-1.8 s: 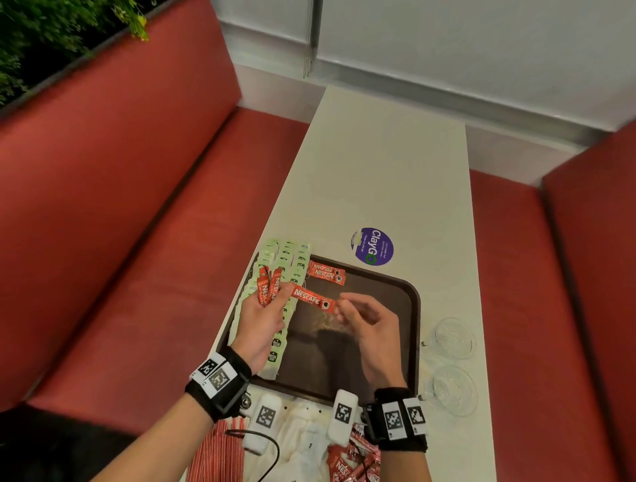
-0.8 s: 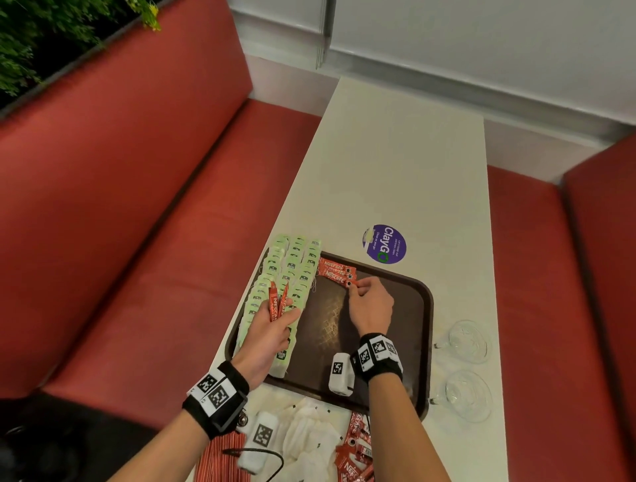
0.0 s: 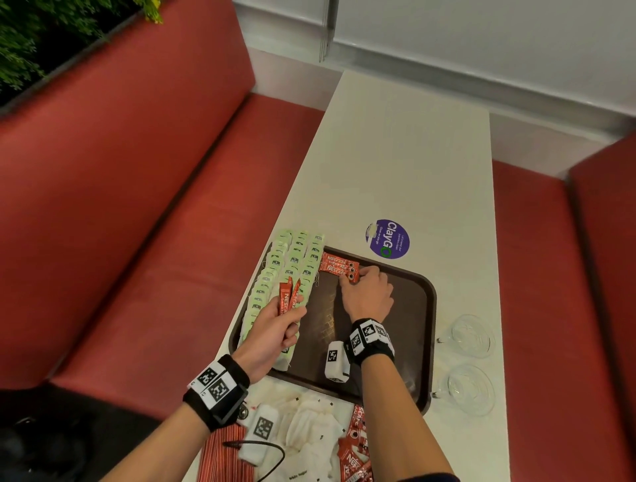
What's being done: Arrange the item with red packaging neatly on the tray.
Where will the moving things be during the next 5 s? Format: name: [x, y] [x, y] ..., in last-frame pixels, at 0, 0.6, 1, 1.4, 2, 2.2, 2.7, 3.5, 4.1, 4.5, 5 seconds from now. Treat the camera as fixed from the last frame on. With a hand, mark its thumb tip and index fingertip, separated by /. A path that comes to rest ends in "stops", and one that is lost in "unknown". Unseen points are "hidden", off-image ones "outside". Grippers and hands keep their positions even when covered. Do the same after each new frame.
red Nescafe sachet: hidden [314, 297] [336, 298] [326, 328] [345, 277] [338, 277] stops
red Nescafe sachet: hidden hidden hidden hidden hidden hidden hidden [316, 308] [315, 312] [324, 304] [337, 284]
small bunch of red Nescafe sachets: [288, 296] [295, 298] [304, 306] [291, 291] [283, 293] [285, 301] [292, 310] [289, 302] [288, 295] [282, 292] [285, 304]
left hand: [303, 309]/[303, 301] [306, 305]/[315, 296] [317, 307]/[320, 316] [315, 293]/[311, 306] [301, 300]/[296, 303] [296, 315]/[301, 306] [296, 320]/[304, 307] [308, 310]/[313, 302] [306, 294]/[307, 305] [305, 292]/[306, 300] [295, 318]/[299, 307]
right hand: [344, 274]/[362, 274] [332, 275]/[329, 279] [345, 284]/[349, 289] [318, 319]/[341, 313] [366, 286]/[366, 278] [357, 281]/[358, 276] [356, 277]/[357, 274] [332, 278]/[329, 282] [322, 312]/[326, 300] [345, 308]/[347, 300] [355, 287]/[357, 284]

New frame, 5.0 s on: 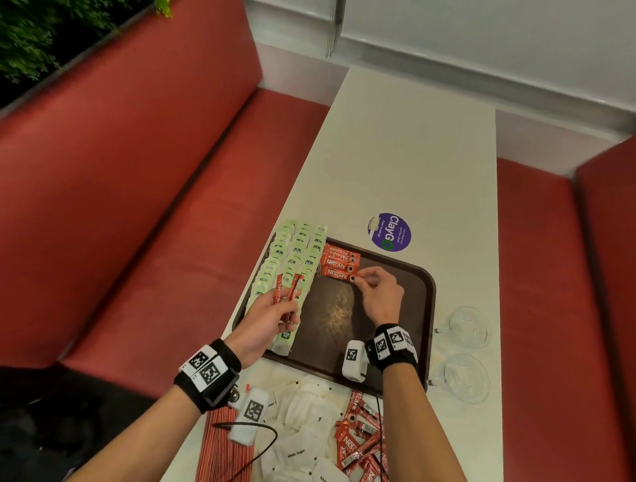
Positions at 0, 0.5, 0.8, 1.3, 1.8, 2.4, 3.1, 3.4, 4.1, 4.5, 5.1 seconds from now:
red Nescafe sachet: hidden hidden hidden [313, 295] [325, 316] [321, 290] [335, 275] stops
red Nescafe sachet: hidden hidden hidden [295, 287] [303, 287] [295, 276] [286, 292] [286, 291] [298, 295] [316, 301] [316, 299]
left hand: [297, 304]/[300, 294] [300, 308]/[305, 298] [302, 308]/[309, 297] [306, 295]/[318, 288] [312, 290]/[319, 304] [303, 276]/[305, 288] [292, 300]/[295, 304] [290, 300]/[295, 304] [289, 303]/[307, 303] [315, 308]/[310, 316] [307, 292]/[315, 295]
right hand: [356, 278]/[358, 275] [359, 269]/[360, 267] [359, 268]/[360, 268] [328, 281]/[324, 285] [331, 285]/[330, 305] [332, 309]/[335, 301] [350, 278]/[351, 272] [336, 278]/[344, 271] [332, 269]/[343, 266] [325, 289]/[323, 290] [337, 310]/[338, 302]

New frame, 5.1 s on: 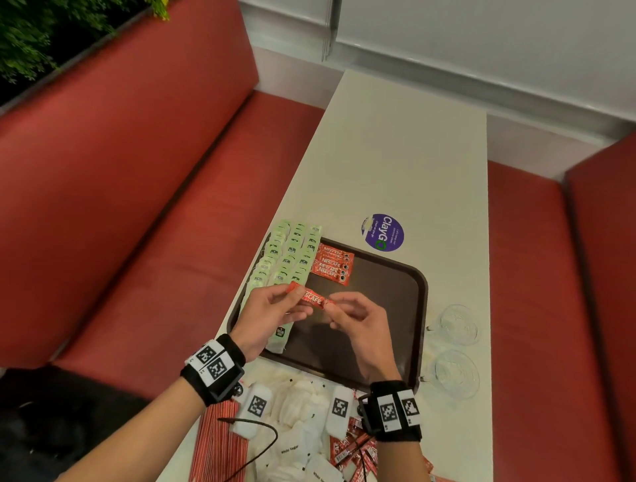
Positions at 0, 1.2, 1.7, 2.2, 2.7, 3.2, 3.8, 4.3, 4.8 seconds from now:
red Nescafe sachet: [310, 296] [327, 279] stops
large bunch of red Nescafe sachets: [354, 444] [354, 444] [354, 444] [354, 444] [379, 453] [376, 426] [387, 412] [363, 398] [321, 363]
left hand: [301, 290]/[308, 292] [239, 293]/[247, 278] [241, 294]/[246, 279] [343, 366]/[350, 366] [365, 481]/[360, 398] [368, 439]/[376, 412] [383, 424]/[377, 424] [404, 405]/[392, 398] [332, 353]/[338, 355]
right hand: [330, 307]/[332, 300] [345, 283]/[346, 279] [348, 282]/[349, 278] [396, 348]/[393, 349] outside/[441, 455] [385, 455]/[406, 435] [401, 437]/[407, 436] [376, 409]/[377, 411] [328, 390]/[338, 384]

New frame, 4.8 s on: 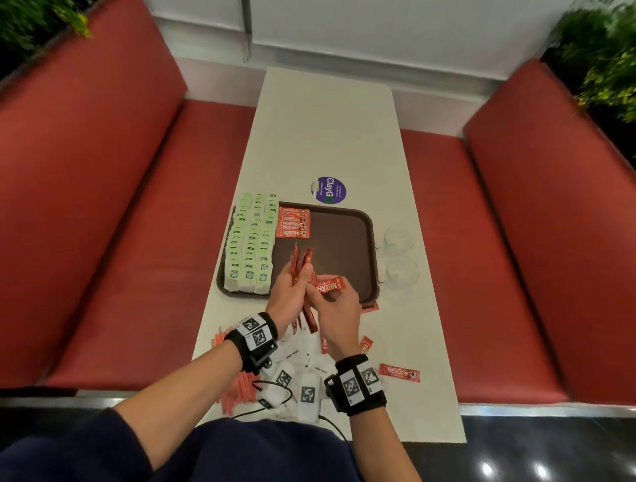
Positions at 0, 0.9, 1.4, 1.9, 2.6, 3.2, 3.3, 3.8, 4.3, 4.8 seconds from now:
large bunch of red Nescafe sachets: [301, 286] [267, 266] [244, 264] [241, 267] [247, 269] [254, 269] [259, 269] [259, 264] [262, 265] [249, 253]
red Nescafe sachet: [329, 284] [297, 265] [301, 240] [292, 237] [291, 239] [291, 235] [290, 234] stops
red Nescafe sachet: hidden hidden hidden hidden hidden [271, 239] [278, 238] [293, 234] [302, 249] [312, 237]
left hand: [307, 262]/[312, 266] [278, 254]/[277, 256] [251, 239]/[252, 248] [249, 241]/[248, 251] [256, 242]/[256, 251] [270, 243]/[271, 252] [275, 245]/[278, 255] [273, 238]/[276, 256] [281, 242]/[283, 250] [268, 231]/[268, 240]
right hand: [310, 287]/[316, 282] [301, 269]/[307, 275] [316, 244]/[318, 243] [308, 235]/[309, 237] [292, 241]/[301, 232] [278, 220]/[278, 231] [287, 223]/[286, 231] [300, 243]/[304, 240] [283, 243]/[286, 244] [309, 235]/[309, 241]

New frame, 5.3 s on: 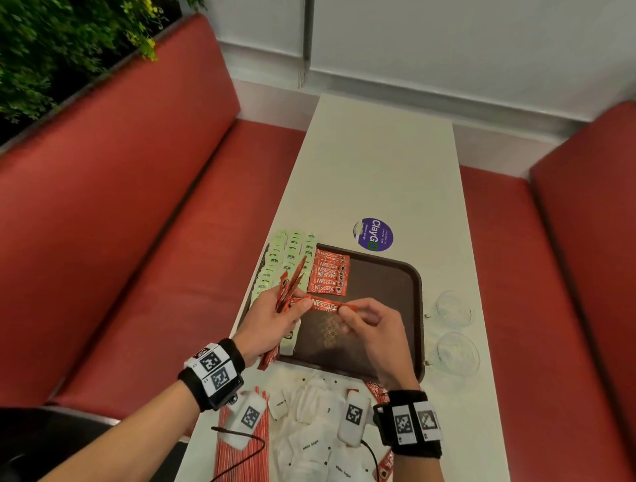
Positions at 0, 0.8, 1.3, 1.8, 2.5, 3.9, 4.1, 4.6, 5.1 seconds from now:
large bunch of red Nescafe sachets: [282, 306] [262, 315] [262, 316] [266, 316] [286, 329] [259, 324] [261, 325] [263, 325] [264, 330]
red Nescafe sachet: [325, 305] [325, 293] [322, 294] [320, 292] [325, 294] stops
red Nescafe sachet: hidden hidden hidden hidden [322, 324] [324, 301] stops
red Nescafe sachet: hidden hidden hidden hidden [310, 340] [311, 334] [311, 334] [311, 334] [325, 346]
left hand: [306, 299]/[303, 302] [283, 304]/[284, 310] [283, 304]/[284, 311] [287, 305]/[288, 313] [318, 314]/[313, 332] [284, 301]/[277, 318] [287, 302]/[280, 319] [288, 303]/[282, 318] [290, 311]/[284, 326]
right hand: [344, 310]/[343, 307] [339, 296]/[342, 294] [324, 295]/[340, 286] [324, 286]/[342, 282] [343, 298]/[337, 310] [341, 301]/[343, 304] [342, 299]/[344, 303] [342, 301]/[345, 297] [332, 345]/[334, 339]

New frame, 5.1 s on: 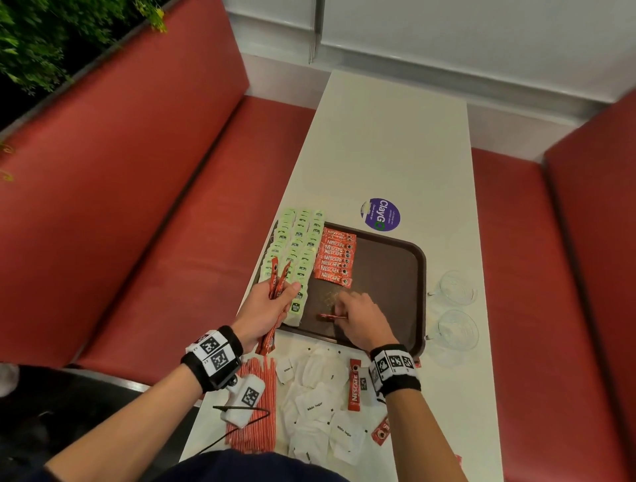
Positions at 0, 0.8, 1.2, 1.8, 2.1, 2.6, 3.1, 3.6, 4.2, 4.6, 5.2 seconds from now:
large bunch of red Nescafe sachets: [273, 300] [288, 301] [284, 300] [275, 296] [277, 297] [274, 296] [275, 293] [276, 270] [292, 275] [288, 283] [277, 290]
red Nescafe sachet: [331, 317] [330, 291] [336, 287] [329, 284] [330, 285] [328, 280] [328, 279] [330, 285] hidden hidden hidden
red Nescafe sachet: hidden hidden hidden hidden hidden hidden hidden [287, 310] [330, 285] [328, 291] [332, 288]
left hand: [298, 283]/[292, 298] [317, 286]/[319, 294] [310, 288]/[303, 296] [300, 285]/[293, 294] [300, 286]/[295, 295] [299, 285]/[293, 294] [300, 283]/[294, 293] [289, 244]/[296, 266] [323, 264]/[308, 279] [319, 279]/[319, 276] [291, 280]/[286, 286]
right hand: [336, 319]/[339, 312] [347, 293]/[344, 290] [354, 296]/[354, 295] [345, 284]/[350, 281] [331, 287]/[351, 275] [330, 283]/[346, 274] [332, 282]/[348, 274] [289, 310]/[292, 317] [335, 296]/[346, 297] [348, 300]/[348, 291] [351, 290]/[349, 291]

